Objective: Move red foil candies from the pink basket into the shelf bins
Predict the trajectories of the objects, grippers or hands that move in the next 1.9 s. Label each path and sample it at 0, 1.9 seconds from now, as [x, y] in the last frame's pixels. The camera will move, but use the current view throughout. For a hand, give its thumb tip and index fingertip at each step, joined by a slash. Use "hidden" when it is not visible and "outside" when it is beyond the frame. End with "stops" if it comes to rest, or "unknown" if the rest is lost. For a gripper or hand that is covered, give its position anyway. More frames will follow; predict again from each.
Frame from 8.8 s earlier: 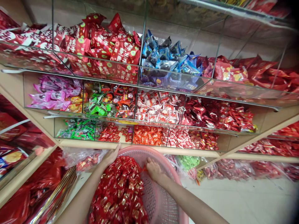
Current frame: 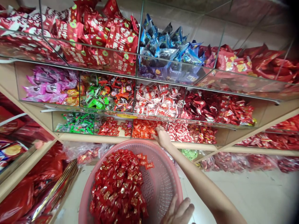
left hand: outside/[201, 212] outside

